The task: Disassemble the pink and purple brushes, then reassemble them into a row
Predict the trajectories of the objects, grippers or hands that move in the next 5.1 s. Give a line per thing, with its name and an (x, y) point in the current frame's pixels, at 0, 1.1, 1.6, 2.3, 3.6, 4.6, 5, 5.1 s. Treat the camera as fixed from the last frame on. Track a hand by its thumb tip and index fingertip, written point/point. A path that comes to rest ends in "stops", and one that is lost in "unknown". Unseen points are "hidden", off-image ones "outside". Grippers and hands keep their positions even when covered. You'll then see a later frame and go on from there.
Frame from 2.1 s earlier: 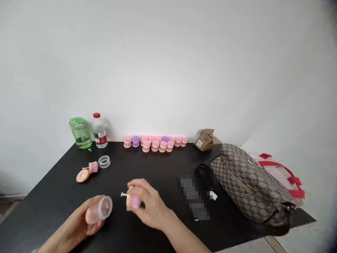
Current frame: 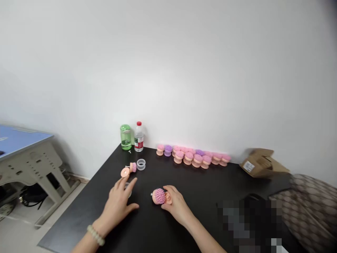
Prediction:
pink brush head: (158, 196) (135, 180) (136, 181) (136, 181) (136, 181) (136, 181) hidden hidden
peach brush cap: (168, 198) hidden (131, 182) stops
pink brush head: (207, 160) (204, 158) (179, 182) (164, 188) (161, 188) (156, 179) stops
clear plastic brush body: hidden hidden (173, 185) (156, 187) (150, 185) (169, 184) (160, 191) (154, 192)
peach brush cap: (205, 166) (202, 165) (169, 186) (152, 187) (144, 184) (146, 182) (144, 179) (144, 181)
left hand: (132, 201)/(135, 179) (151, 195)/(160, 183) (162, 196)/(165, 181) (157, 180)/(159, 186) (146, 172)/(151, 182) (149, 175)/(153, 181) (145, 191)/(150, 181) (147, 193)/(150, 179)
right hand: (166, 206)/(161, 188) (202, 160)/(205, 154) (177, 181)/(180, 173) (159, 201)/(164, 179) (164, 197)/(166, 183) (170, 192)/(170, 183) (164, 194)/(166, 182) (162, 197)/(165, 178)

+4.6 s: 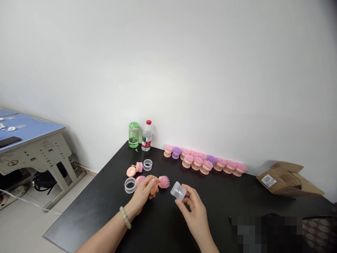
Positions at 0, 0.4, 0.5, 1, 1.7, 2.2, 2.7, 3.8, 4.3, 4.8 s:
pink brush head: (140, 181) hidden hidden hidden (130, 178) stops
pink brush head: (164, 182) (164, 182) (164, 182) (153, 173) (149, 167) stops
clear plastic brush body: (179, 191) (167, 195) (161, 196) (152, 185) (148, 179) (144, 175) stops
peach brush cap: (154, 186) (151, 182) (151, 183) hidden hidden (137, 172) stops
pink brush head: (207, 165) (207, 165) (207, 165) (207, 165) (205, 163) (186, 187) (177, 200) (175, 204) (187, 203) (166, 189)
clear plastic brush body: hidden hidden hidden hidden hidden (180, 190) (169, 201) (166, 201) (158, 193) (160, 193)
peach brush cap: (205, 171) (205, 171) (205, 171) (205, 171) (189, 182) (175, 192) (162, 201) (160, 200) (150, 194) (166, 201)
left hand: (157, 178)/(160, 185) (151, 194)/(157, 184) (153, 196)/(157, 181) (151, 195)/(157, 174) (153, 184)/(158, 176) (164, 200)/(168, 183) (169, 207)/(170, 197) (170, 208)/(165, 202) (156, 181)/(157, 199) (168, 208)/(163, 191)
right hand: (178, 199)/(179, 189) (171, 200)/(173, 186) (168, 202)/(172, 182) (150, 190)/(153, 170) (204, 165)/(205, 157) (183, 188)/(188, 180) (171, 200)/(171, 196) (169, 208)/(169, 197) (181, 206)/(180, 196) (170, 207)/(174, 189)

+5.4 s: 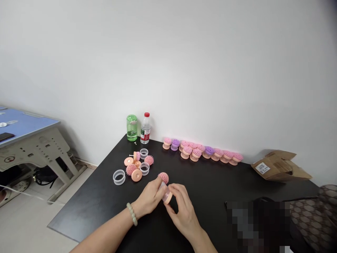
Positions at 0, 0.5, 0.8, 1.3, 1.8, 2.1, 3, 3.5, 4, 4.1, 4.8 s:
pink brush head: (163, 178) (163, 178) (163, 178) (163, 178) (149, 165) stops
clear plastic brush body: (164, 192) (163, 190) (157, 186) (148, 184) hidden hidden (143, 177) stops
peach brush cap: (168, 197) (167, 194) (175, 193) (169, 183) (158, 174) (159, 173) stops
pink brush head: (196, 153) (196, 153) (196, 153) (196, 153) (196, 153) (195, 152) (176, 185) (176, 193) stops
clear plastic brush body: hidden hidden hidden hidden hidden hidden (167, 186) (167, 194) stops
peach brush cap: (194, 159) (194, 159) (194, 159) (194, 159) (194, 159) (193, 158) (163, 187) (163, 194) stops
left hand: (167, 184)/(164, 192) (168, 184)/(160, 191) (158, 175)/(155, 186) (151, 193)/(152, 177) (149, 182)/(152, 169) (158, 192)/(163, 178) (169, 197)/(167, 182) (168, 201)/(166, 192) stops
right hand: (171, 200)/(166, 189) (167, 198)/(167, 188) (178, 196)/(174, 187) (168, 188)/(167, 176) (164, 170)/(166, 158) (192, 155)/(197, 147) (173, 187)/(175, 176) (170, 199)/(173, 183) (172, 198)/(174, 181) (172, 200)/(176, 178) (174, 196)/(175, 182)

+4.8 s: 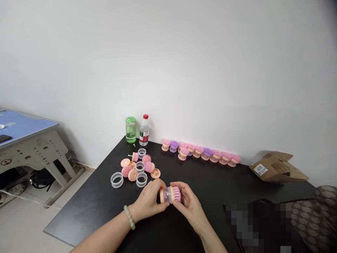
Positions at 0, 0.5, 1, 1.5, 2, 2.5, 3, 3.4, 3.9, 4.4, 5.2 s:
pink brush head: (175, 194) (183, 191) (173, 191) (172, 191) (170, 192) (168, 193) (168, 193) (168, 193) (154, 184) hidden hidden
clear plastic brush body: (167, 195) (167, 195) (162, 184) (164, 192) (165, 195) (161, 203) (151, 212) (150, 200) (143, 194) (137, 189) (137, 189)
peach brush cap: (162, 195) (161, 198) (165, 194) (172, 194) (172, 198) (168, 201) (191, 214) (177, 198) (161, 183) (149, 183) (156, 183)
pink brush head: (184, 151) (184, 151) (184, 151) (184, 151) (184, 151) (184, 151) (184, 151) (184, 151) (184, 151) (184, 151) (179, 188)
peach brush cap: (182, 157) (182, 157) (182, 157) (182, 157) (182, 157) (182, 157) (182, 157) (182, 157) (182, 157) (181, 157) (166, 197)
left hand: (165, 203)/(165, 192) (166, 200)/(164, 193) (164, 192)/(164, 177) (172, 201)/(167, 188) (172, 198)/(164, 195) (165, 182)/(162, 206) (155, 197)/(147, 215) (147, 205)/(152, 191) (147, 186)/(154, 177) (162, 201)/(172, 190) (173, 205)/(168, 189)
right hand: (173, 198)/(173, 184) (177, 196)/(178, 183) (171, 196)/(172, 182) (171, 198)/(170, 191) (169, 204)/(170, 188) (170, 212)/(160, 211) (190, 221)/(183, 217) (176, 203)/(178, 200) (159, 188)/(156, 176) (181, 154)/(186, 149) (177, 185)/(177, 179)

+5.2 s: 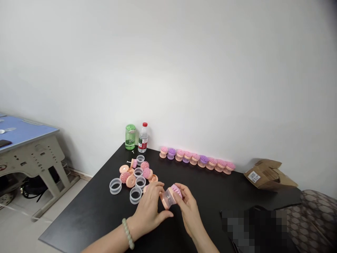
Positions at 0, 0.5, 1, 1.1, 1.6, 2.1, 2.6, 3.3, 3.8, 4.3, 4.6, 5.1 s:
clear plastic brush body: (136, 195) (136, 195) (136, 195) (136, 195) (136, 195) (136, 195) (136, 195) (136, 195) (136, 195) (136, 195) (136, 195) (127, 191)
pink brush head: (176, 192) (177, 200) (178, 203) (176, 201) (178, 204) (183, 218) (179, 201) (179, 207) (179, 207) (178, 205) (166, 200) (154, 178)
clear plastic brush body: (170, 197) (168, 203) (168, 206) (167, 204) (168, 207) (168, 227) (163, 198) (166, 203) (165, 207) (164, 208) (158, 201) hidden
peach brush cap: (164, 202) (163, 203) (162, 204) (162, 205) (163, 207) (159, 227) (168, 208) (175, 208) (193, 212) hidden hidden hidden
left hand: (170, 210)/(166, 194) (169, 208)/(168, 202) (170, 212)/(168, 204) (168, 211)/(167, 202) (171, 216)/(168, 204) (167, 215)/(170, 215) (165, 212)/(167, 190) (167, 194)/(166, 198) (162, 213)/(171, 197) (171, 231)/(169, 193) (163, 215)/(163, 191) (150, 190)/(152, 175)
right hand: (174, 190)/(174, 184) (173, 202)/(173, 194) (173, 209)/(175, 189) (173, 211)/(176, 187) (173, 216)/(175, 189) (181, 238)/(179, 208) (177, 207)/(175, 192) (175, 209)/(172, 200) (192, 217)/(194, 206) (178, 224)/(178, 194) (162, 220)/(165, 188) (151, 195)/(152, 170)

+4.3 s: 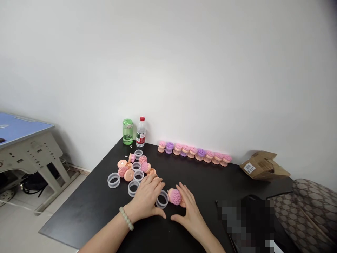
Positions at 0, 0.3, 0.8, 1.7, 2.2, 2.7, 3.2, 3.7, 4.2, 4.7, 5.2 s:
clear plastic brush body: (133, 188) (133, 188) (125, 185) (128, 185) stops
pink brush head: (175, 197) (164, 192) (151, 171) stops
clear plastic brush body: (162, 200) (157, 194) hidden hidden (141, 177) stops
purple brush head: (170, 145) (170, 145) (170, 145) (166, 146) (171, 174) (167, 188) (168, 190) (168, 190) (168, 197) (177, 187) hidden
clear plastic brush body: hidden hidden hidden hidden (166, 177) (159, 192) (158, 192) (158, 191) (157, 197) (153, 185) (158, 185)
purple brush cap: (168, 151) (168, 151) (168, 151) (165, 151) (162, 179) (156, 194) (155, 193) (155, 192) (154, 195) (155, 192) (164, 189)
left hand: (169, 221)/(167, 186) (161, 206)/(161, 183) (148, 183)/(150, 169) (148, 182)/(154, 170) (157, 191)/(159, 172) (161, 195)/(161, 189) (163, 196)/(160, 189) (162, 196)/(160, 189) (162, 209)/(159, 196) (154, 188)/(156, 179) (161, 192)/(161, 182)
right hand: (175, 214)/(176, 186) (160, 211)/(163, 181) (149, 188)/(150, 164) (167, 150)/(167, 144) (167, 176)/(170, 167) (161, 193)/(162, 189) (161, 199)/(162, 184) (161, 200)/(164, 180) (159, 210)/(161, 193) (174, 192)/(174, 182) (162, 200)/(165, 181)

